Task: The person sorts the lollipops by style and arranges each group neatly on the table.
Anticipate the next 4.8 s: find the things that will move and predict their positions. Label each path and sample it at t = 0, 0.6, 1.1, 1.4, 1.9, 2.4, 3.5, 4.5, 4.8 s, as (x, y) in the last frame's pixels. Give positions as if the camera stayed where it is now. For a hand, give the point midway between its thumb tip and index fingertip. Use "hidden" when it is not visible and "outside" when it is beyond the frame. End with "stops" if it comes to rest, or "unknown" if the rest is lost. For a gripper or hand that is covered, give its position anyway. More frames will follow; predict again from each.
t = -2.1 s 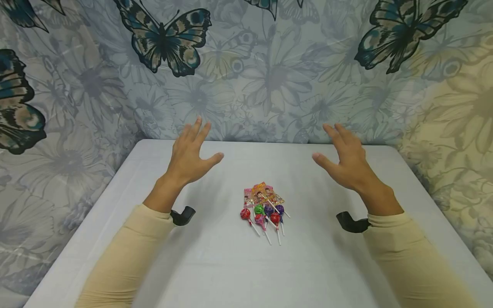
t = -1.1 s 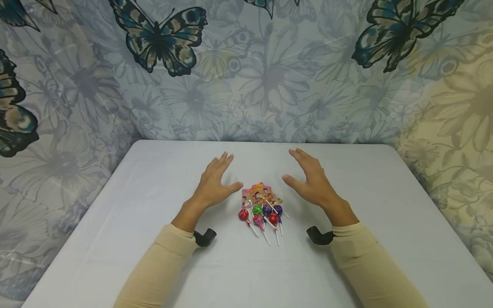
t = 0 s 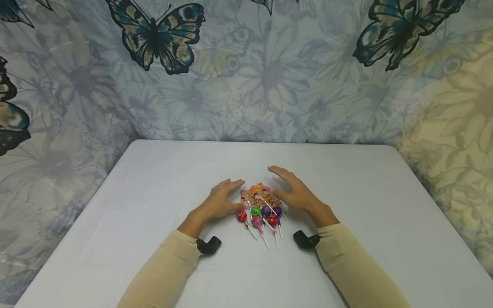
flat lollipop in pink wrapper: (246, 198) (246, 198) (246, 200) (245, 200) (245, 199) (243, 196) (235, 174) (232, 162) (231, 161)
left hand: (252, 195) (254, 202) (255, 201) (255, 201) (252, 199) (249, 195) (241, 174) (238, 159) (237, 159)
right hand: (276, 180) (269, 191) (268, 196) (268, 198) stops

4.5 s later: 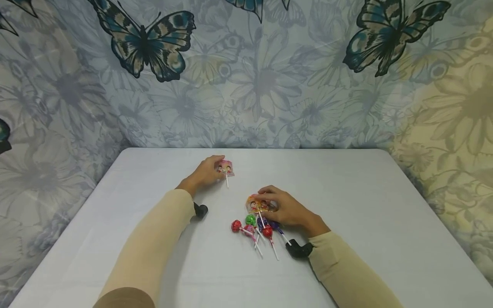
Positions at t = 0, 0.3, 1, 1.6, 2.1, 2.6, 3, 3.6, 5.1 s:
flat lollipop in orange wrapper: (258, 204) (258, 204) (259, 203) (258, 203) (259, 201) (259, 201) (258, 201) (258, 204) (250, 166)
right hand: (264, 207) (264, 206) (264, 206) (264, 206) (265, 204) (265, 204) (263, 204) (262, 207) (255, 166)

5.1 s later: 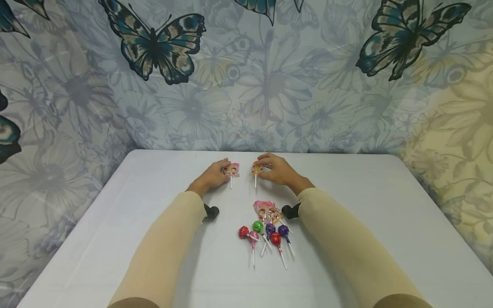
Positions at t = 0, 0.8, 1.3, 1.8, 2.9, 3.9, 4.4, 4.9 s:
right hand: (263, 170) (263, 174) (262, 171) (263, 170) (281, 173) (278, 201) (275, 211) (273, 217)

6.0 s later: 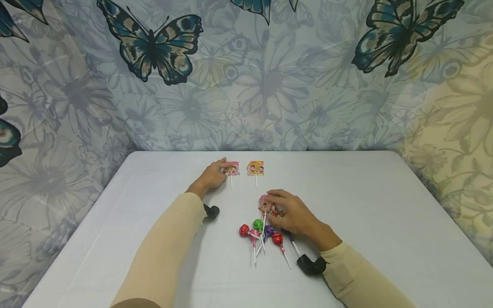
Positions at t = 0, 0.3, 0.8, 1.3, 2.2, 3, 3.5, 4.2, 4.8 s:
flat lollipop in pink wrapper: (268, 205) (268, 203) (268, 199) (279, 187) (277, 162) (277, 167) stops
right hand: (272, 209) (272, 206) (275, 202) (285, 190) (283, 164) (284, 169) (284, 169) (288, 166) (302, 162)

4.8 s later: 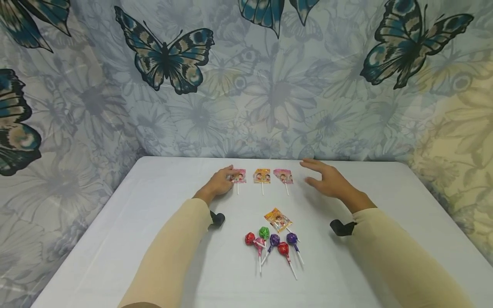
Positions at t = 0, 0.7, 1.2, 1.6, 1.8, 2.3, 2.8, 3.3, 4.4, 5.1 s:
flat lollipop in orange wrapper: (278, 220) (278, 220) (278, 220) (278, 220) (278, 220) (278, 220) (277, 222) (280, 221) (284, 217) (288, 211)
right hand: (310, 171) (309, 188) (298, 200) (294, 207) (292, 212) (288, 218) (288, 222) (289, 223) (291, 219) (296, 214)

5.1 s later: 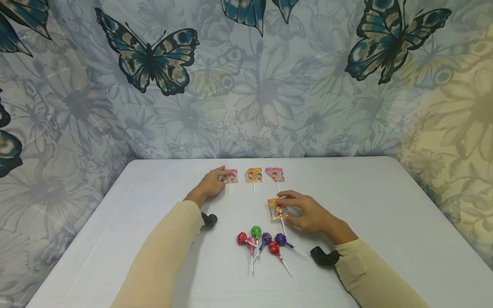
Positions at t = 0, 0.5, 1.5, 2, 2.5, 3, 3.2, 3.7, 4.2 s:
flat lollipop in orange wrapper: (278, 209) (284, 202) (302, 177) (300, 175) stops
right hand: (286, 212) (292, 204) (311, 179) (308, 175) stops

